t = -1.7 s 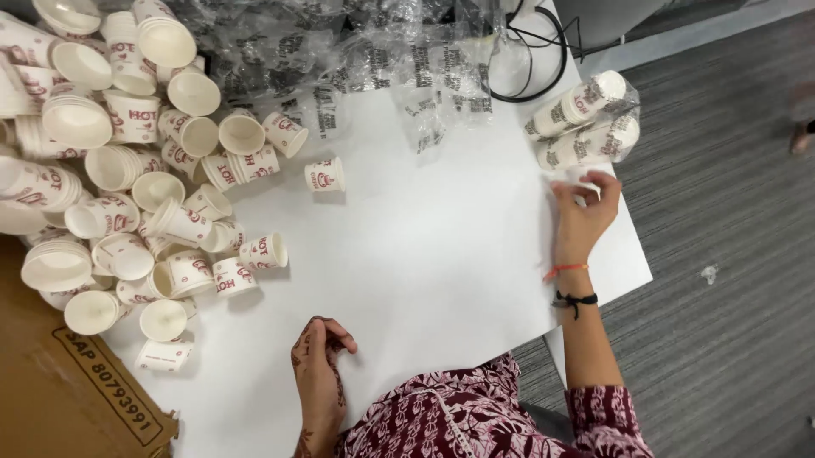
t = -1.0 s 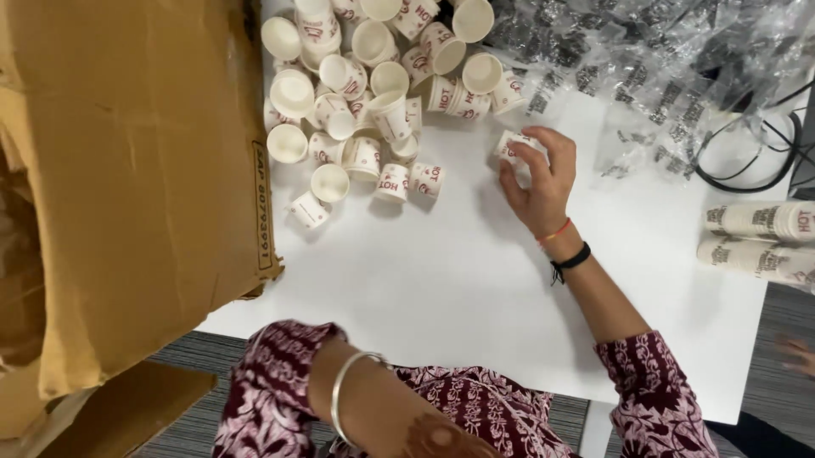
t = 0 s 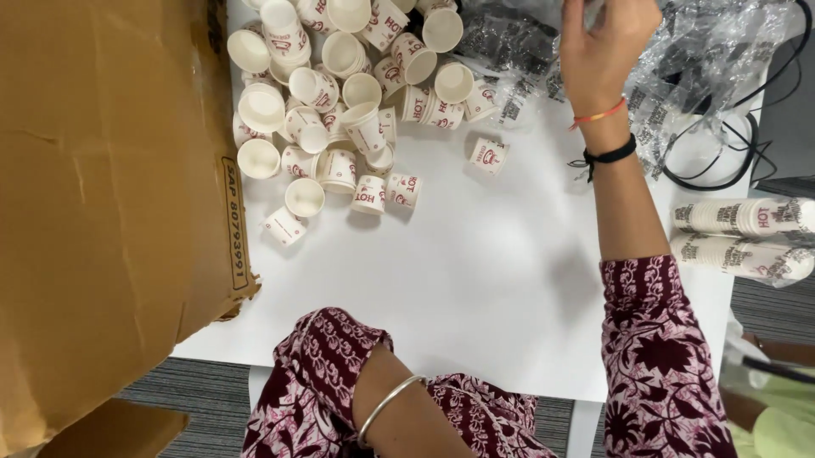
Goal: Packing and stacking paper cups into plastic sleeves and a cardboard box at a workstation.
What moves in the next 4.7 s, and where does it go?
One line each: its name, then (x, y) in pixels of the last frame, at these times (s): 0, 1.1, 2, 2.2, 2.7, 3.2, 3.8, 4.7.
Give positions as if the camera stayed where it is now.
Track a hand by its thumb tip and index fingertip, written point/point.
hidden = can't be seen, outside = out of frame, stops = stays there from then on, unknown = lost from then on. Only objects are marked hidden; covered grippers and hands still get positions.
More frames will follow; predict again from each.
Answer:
clear printed plastic sleeve: hidden (472, 252) (446, 312) stops
white paper cup with red print: (488, 154) (488, 154) (488, 154) (468, 175) (459, 199) (454, 217) (448, 233) (434, 218)
white paper cup with red print: (402, 190) (402, 190) (402, 190) (402, 190) (388, 199) (423, 216) (442, 224) (434, 215)
left hand: (601, 408)/(586, 340) (441, 312)/(436, 284) (393, 263)/(392, 244) (390, 236)/(394, 208) (397, 215)/(407, 193) (435, 240)/(426, 227) (448, 243)/(436, 202) (369, 192)/(352, 155)

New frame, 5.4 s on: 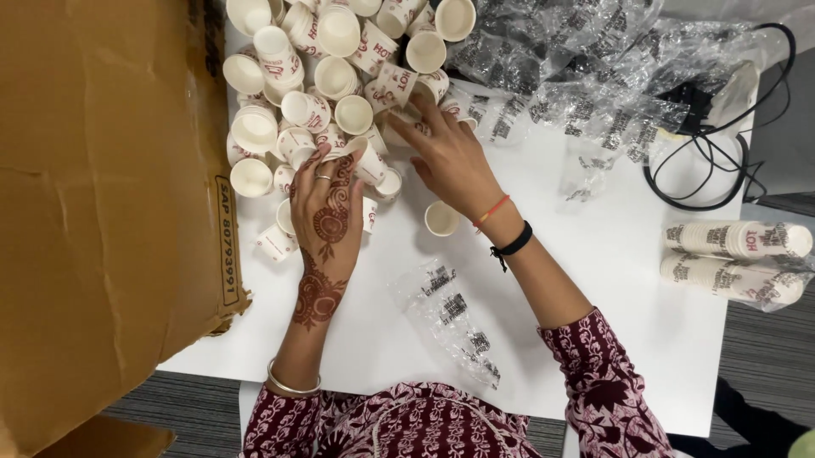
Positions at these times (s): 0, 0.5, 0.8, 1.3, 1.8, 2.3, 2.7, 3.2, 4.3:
short stack of paper cups: (410, 125) (458, 166) (456, 212) hidden hidden hidden hidden hidden hidden
nested white paper cups: (362, 159) (362, 163) (425, 182) (442, 196) (445, 203) (445, 203) (445, 203) (445, 203) hidden
stack of paper cups: hidden hidden hidden hidden hidden hidden outside (482, 184) (468, 200)
left hand: (359, 181)/(344, 150) (357, 191)/(356, 169) (415, 206)/(414, 185) (439, 222)/(435, 205) (386, 224)/(376, 188) (384, 229)/(382, 202) (380, 222)/(373, 195) (377, 219)/(367, 193) (367, 33)/(350, 17)
right hand: (415, 165)/(389, 117) (449, 195)/(466, 178) (441, 230)/(455, 189) (488, 180)/(475, 134) (454, 135)/(445, 104) (409, 12)/outside (405, 23)/outside (478, 209)/(475, 199) (483, 216)/(503, 178)

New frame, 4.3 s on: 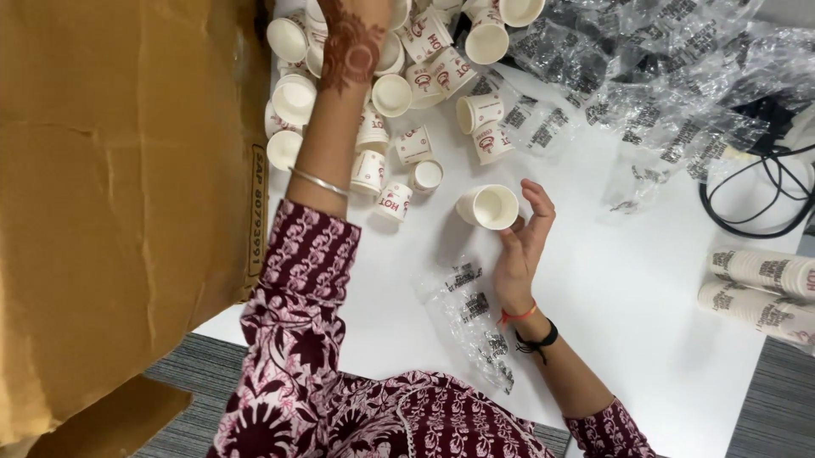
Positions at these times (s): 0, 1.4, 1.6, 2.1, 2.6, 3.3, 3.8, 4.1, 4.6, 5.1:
clear printed plastic sleeve: (476, 321) (476, 321) (476, 321) (476, 321) (476, 321) (476, 321) (476, 321) (475, 322) (508, 342) (515, 315)
stack of paper cups: (489, 206) (491, 211) (490, 211) (501, 209) (501, 210) (504, 207) (493, 201) (524, 191) (535, 218) (600, 214)
left hand: (406, 29)/(391, 11) (501, 233)/(513, 211) (498, 235)/(506, 212) (513, 226)/(523, 206) (515, 225)/(511, 202) (505, 237)/(524, 193) (523, 413)/(509, 374) (461, 296)/(444, 278) (477, 303)/(463, 299) (488, 309)/(489, 304)
right hand: (503, 225)/(527, 188) (492, 229)/(518, 192) (491, 230)/(517, 192) (491, 230)/(520, 190) (488, 229)/(522, 188) (478, 233)/(542, 197) (461, 209)/(521, 196) (492, 210)/(584, 173) (514, 228)/(588, 192) (584, 231)/(646, 189)

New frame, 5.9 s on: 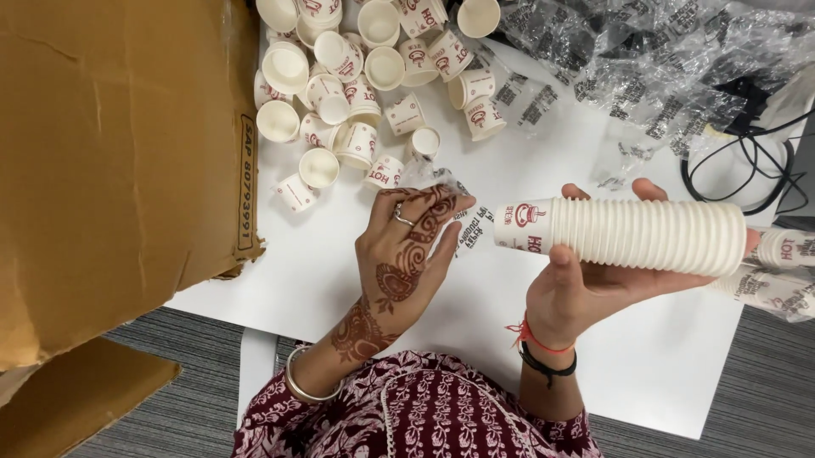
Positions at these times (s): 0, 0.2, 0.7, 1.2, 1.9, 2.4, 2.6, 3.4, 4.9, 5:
clear printed plastic sleeve: (458, 214) (461, 204) (452, 190) (453, 187) (429, 196) (450, 193) (452, 190) (469, 222) (489, 196) (489, 197)
stack of paper cups: (620, 234) (623, 235) (552, 261) (537, 252) (485, 233) (454, 193) (455, 191) (464, 222) (484, 195) (484, 196)
left hand: (457, 223)/(468, 197) (448, 223)/(468, 180) (451, 235)/(489, 181) (465, 248)/(500, 191) (457, 258)/(499, 192) (474, 277)/(530, 233) (475, 281)/(531, 234) (479, 246)/(475, 173) (468, 234)/(464, 223) (473, 237)/(471, 226)
right hand: (568, 240)/(744, 250) (575, 244)/(733, 251) (491, 242)/(656, 300) (477, 246)/(594, 260) (513, 265)/(505, 236) (466, 239)/(471, 218) (468, 243)/(471, 219) (480, 228)/(491, 222) (499, 228)/(498, 210) (504, 225)/(499, 208)

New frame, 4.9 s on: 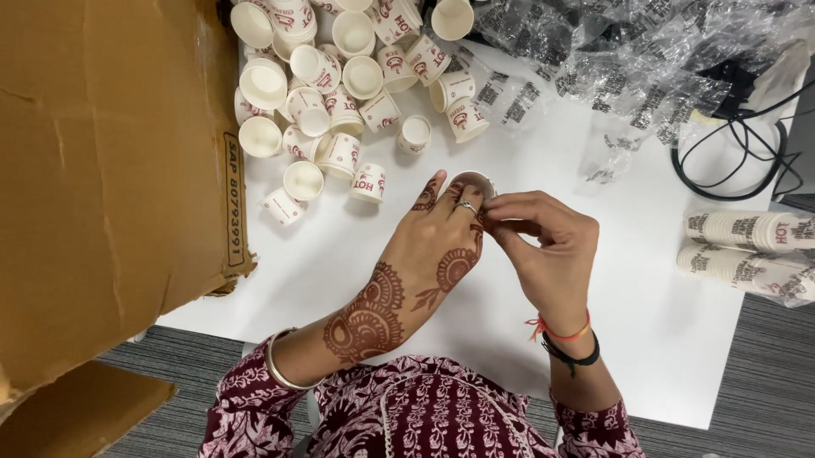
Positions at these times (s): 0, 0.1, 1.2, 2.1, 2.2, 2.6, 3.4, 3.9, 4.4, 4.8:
clear printed plastic sleeve: (474, 193) (474, 194) (485, 211) (484, 234) (488, 243) (559, 285) (734, 332) (745, 328) (724, 306) (724, 306)
stack of paper cups: (474, 193) (474, 194) (485, 211) (484, 234) (488, 243) (559, 285) (734, 332) (745, 328) (724, 306) (724, 306)
left hand: (460, 232)/(456, 222) (464, 235)/(462, 224) (483, 241)/(483, 205) (440, 216)/(445, 210) (432, 220)/(452, 227) (485, 266)/(496, 265) (492, 275)/(500, 277) (489, 278)/(498, 277) (404, 219)/(407, 215) (374, 198)/(371, 181)
right hand: (490, 225)/(488, 207) (495, 223)/(489, 205) (505, 217)/(504, 209) (535, 279)/(536, 236) (520, 287)/(547, 235) (534, 297)/(572, 269) (691, 318)/(730, 327) (696, 313)/(744, 329) (532, 258)/(543, 252) (472, 145)/(489, 118)

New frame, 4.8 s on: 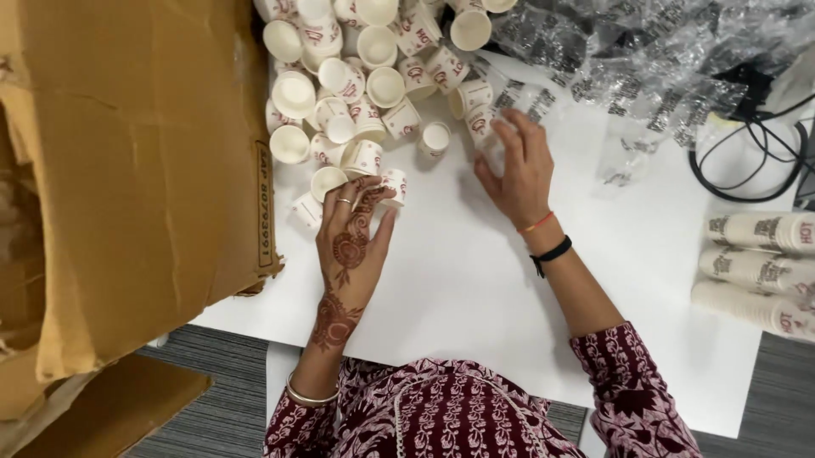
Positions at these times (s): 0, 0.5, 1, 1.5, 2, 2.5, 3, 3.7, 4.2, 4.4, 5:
white paper cup with red print: (392, 187) (376, 181) (415, 205) (418, 204) (418, 204) (418, 204) (412, 201) hidden hidden hidden hidden
white paper cup with red print: (481, 125) (466, 117) (443, 177) (436, 206) (423, 212) (423, 212) (418, 203) hidden hidden hidden hidden
short stack of paper cups: (470, 98) (470, 98) (470, 98) (470, 98) (462, 91) (484, 206) (441, 206) (433, 209) (422, 210) hidden hidden
nested white paper cups: (363, 158) (363, 158) (363, 158) (363, 158) (354, 150) (366, 180) (381, 187) (399, 196) (412, 203) (425, 205) (440, 210)
left hand: (388, 207)/(385, 191) (370, 213)/(372, 191) (398, 200)/(403, 182) (399, 209)/(389, 172) (350, 176)/(341, 147) (340, 171)/(348, 155) (346, 175)/(356, 162) (360, 181)/(367, 168) (385, 187)/(392, 174) (407, 195)/(412, 184) (439, 229)/(424, 190)
right hand: (480, 152)/(494, 124) (480, 115)/(485, 111) (450, 175)/(441, 154) (447, 187)/(431, 178) (447, 130)/(429, 93) (473, 213)/(483, 198) (421, 223)/(427, 209) (411, 221)/(427, 184) (398, 231)/(416, 177) (402, 238)/(433, 176) (417, 154)/(420, 106)

